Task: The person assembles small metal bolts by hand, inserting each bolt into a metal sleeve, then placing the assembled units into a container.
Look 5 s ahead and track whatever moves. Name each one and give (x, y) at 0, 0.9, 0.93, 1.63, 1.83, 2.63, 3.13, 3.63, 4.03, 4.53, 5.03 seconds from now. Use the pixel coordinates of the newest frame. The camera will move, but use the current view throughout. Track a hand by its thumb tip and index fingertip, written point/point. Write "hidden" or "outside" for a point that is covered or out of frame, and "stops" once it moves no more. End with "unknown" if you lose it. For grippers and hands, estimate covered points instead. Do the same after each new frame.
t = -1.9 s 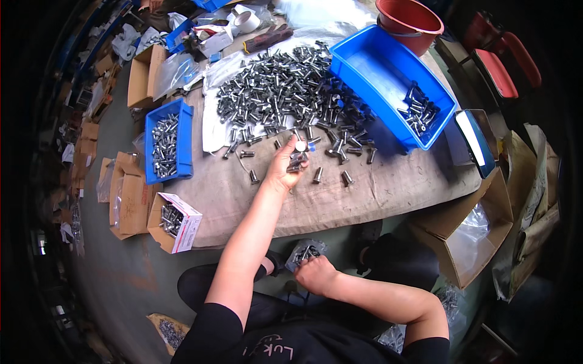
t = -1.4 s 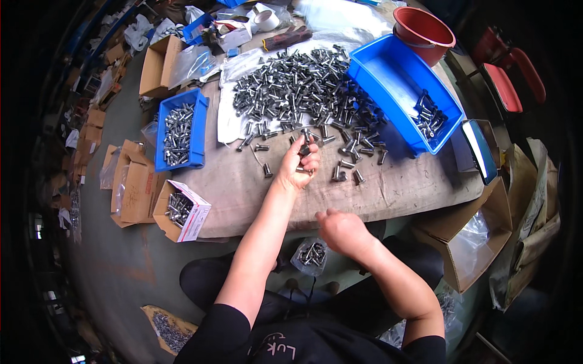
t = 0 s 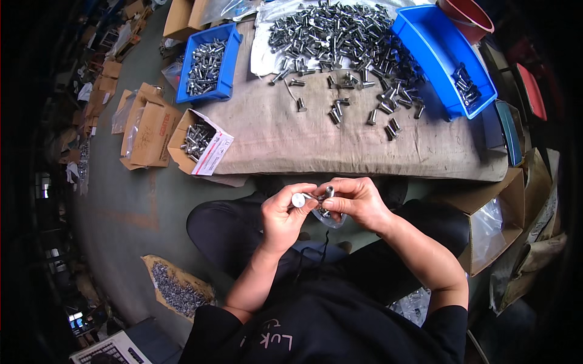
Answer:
handful of metal bolts: (312, 197) (318, 211) (318, 211) (297, 213) (302, 218) (300, 214) (304, 213) (322, 213) (319, 219) (324, 211) (313, 207)
left hand: (317, 202)/(312, 187) (308, 212)/(322, 194) (306, 211)/(321, 194) (276, 181)/(317, 181) (286, 183)/(322, 218) (270, 182)/(295, 171) (285, 187)/(287, 166) (278, 176)/(303, 171) (258, 176)/(294, 155) (250, 178)/(286, 164) (305, 186)/(318, 193)
right hand: (325, 203)/(316, 193) (318, 213)/(306, 196) (318, 213)/(306, 196) (309, 210)/(314, 202) (309, 204)/(304, 192) (312, 219)/(300, 205) (308, 221)/(307, 211) (324, 196)/(324, 196) (305, 228)/(299, 215) (307, 223)/(308, 214) (316, 203)/(317, 194)

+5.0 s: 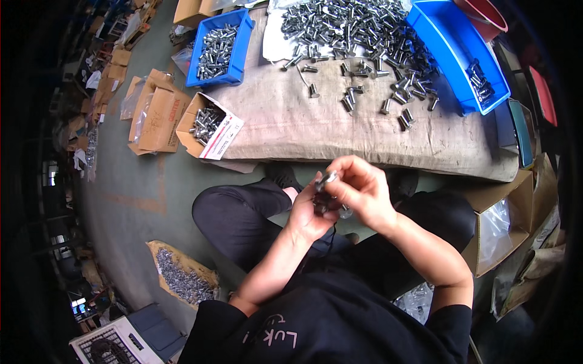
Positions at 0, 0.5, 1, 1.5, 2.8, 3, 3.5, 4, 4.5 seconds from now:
handful of metal bolts: (324, 194) (319, 180) (326, 183) (320, 182) (307, 199) (314, 205) (328, 193) (318, 186) (320, 184)
left hand: (316, 172)/(330, 180) (316, 185)/(316, 168) (318, 187)/(317, 173) (315, 188)/(311, 169) (301, 177)/(310, 157) (310, 180)/(317, 160) (316, 186)/(323, 178) (314, 190)/(309, 170) (310, 187)/(309, 172)
right hand: (328, 189)/(330, 179) (335, 185)/(330, 174) (332, 190)/(323, 172) (335, 183)/(327, 171) (328, 185)/(322, 180) (324, 195)/(317, 192) (323, 203)/(321, 186) (335, 183)/(327, 175) (335, 186)/(327, 177)

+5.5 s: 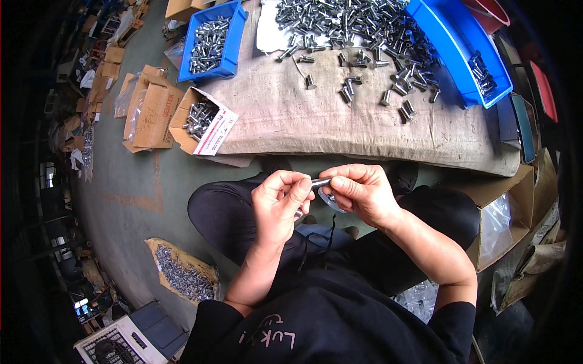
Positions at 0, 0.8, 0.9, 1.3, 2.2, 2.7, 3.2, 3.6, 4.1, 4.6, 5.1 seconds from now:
handful of metal bolts: (318, 184) (330, 190) (330, 189) (318, 181) (319, 178) (317, 182) (319, 187) (319, 187) (323, 188) stops
left hand: (307, 182)/(307, 179) (323, 194)/(321, 183) (322, 193)/(320, 182) (313, 188)/(309, 171) (312, 186)/(310, 168) (311, 186)/(306, 171) (319, 192)/(314, 177) (318, 192)/(312, 177) (316, 190)/(315, 177) (316, 191)/(311, 178) (315, 192)/(316, 178)
right hand: (334, 178)/(323, 176) (336, 172)/(338, 188) (337, 170)/(337, 186) (337, 181)/(329, 176) (335, 182)/(327, 171) (331, 183)/(325, 176) (332, 185)/(326, 181) (332, 185)/(326, 182) (340, 174)/(331, 171) (334, 189)/(325, 186) (333, 182)/(331, 190)

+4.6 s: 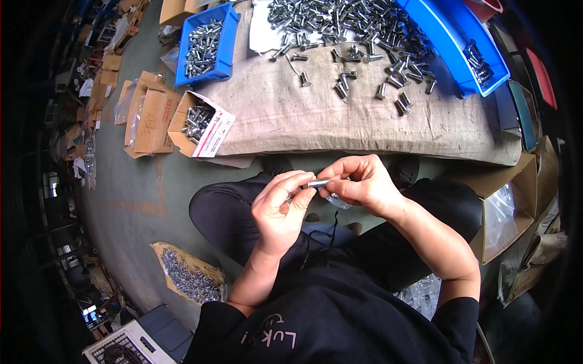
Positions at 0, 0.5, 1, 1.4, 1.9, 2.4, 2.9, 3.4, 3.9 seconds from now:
left hand: (313, 187)/(307, 174) (312, 188)/(312, 174) (302, 182)/(300, 170) (313, 189)/(311, 174) (316, 193)/(317, 180) (317, 190)/(317, 179) (317, 190)/(315, 179) stops
right hand: (331, 184)/(321, 182) (330, 178)/(329, 186) (328, 178)/(320, 179) (330, 186)/(326, 190) (340, 194)/(323, 192) (339, 192)/(324, 190) (332, 189)/(322, 190) (332, 189)/(319, 190) (338, 195)/(319, 190)

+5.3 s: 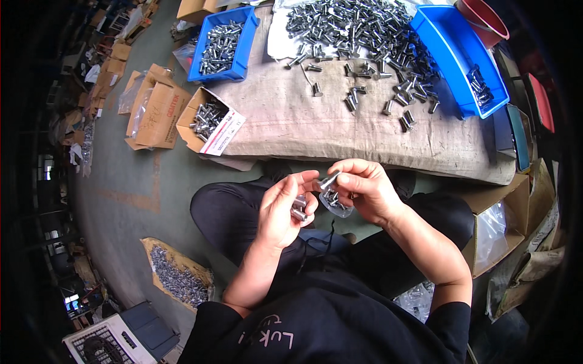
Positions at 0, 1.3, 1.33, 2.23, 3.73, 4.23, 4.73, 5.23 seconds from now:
handful of metal bolts: (302, 204) (322, 182) (322, 182) (326, 182) (322, 186) (324, 185) (348, 193) (334, 179)
left hand: (288, 175)/(314, 173) (312, 187)/(312, 170) (312, 187)/(313, 170) (315, 186)/(316, 174) (311, 192)/(313, 179) (311, 194)/(310, 178) (294, 178)/(308, 161) (312, 177)/(306, 153)
right hand: (340, 175)/(333, 172) (334, 188)/(329, 175) (334, 187)/(330, 174) (340, 182)/(333, 176) (331, 192)/(327, 179) (332, 190)/(328, 177) (351, 162)/(345, 173) (332, 181)/(327, 171)

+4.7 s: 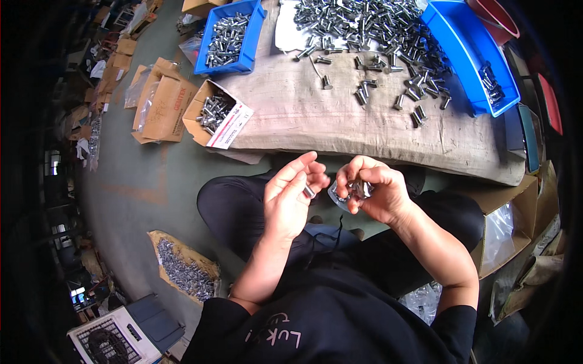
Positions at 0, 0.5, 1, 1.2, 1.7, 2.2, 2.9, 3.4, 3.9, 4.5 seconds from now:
handful of metal bolts: (357, 189) (343, 175) (341, 176) (341, 176) (340, 181) (343, 180) (348, 194) hidden hidden hidden
left hand: (301, 173)/(316, 156) (320, 172)/(314, 147) (321, 179)/(318, 162) (322, 179)/(319, 159) (320, 179)/(321, 169) (329, 185)/(326, 168) (335, 186)/(335, 177) (346, 148)/(344, 137) (418, 59)/(411, 28) (401, 56)/(399, 43)
right hand: (360, 158)/(354, 169) (340, 177)/(335, 167) (340, 185)/(336, 170) (341, 186)/(337, 171) (340, 188)/(335, 173) (348, 180)/(341, 170) (347, 185)/(349, 186) (382, 180)/(381, 170) (377, 197)/(373, 186) (373, 183)/(371, 176)

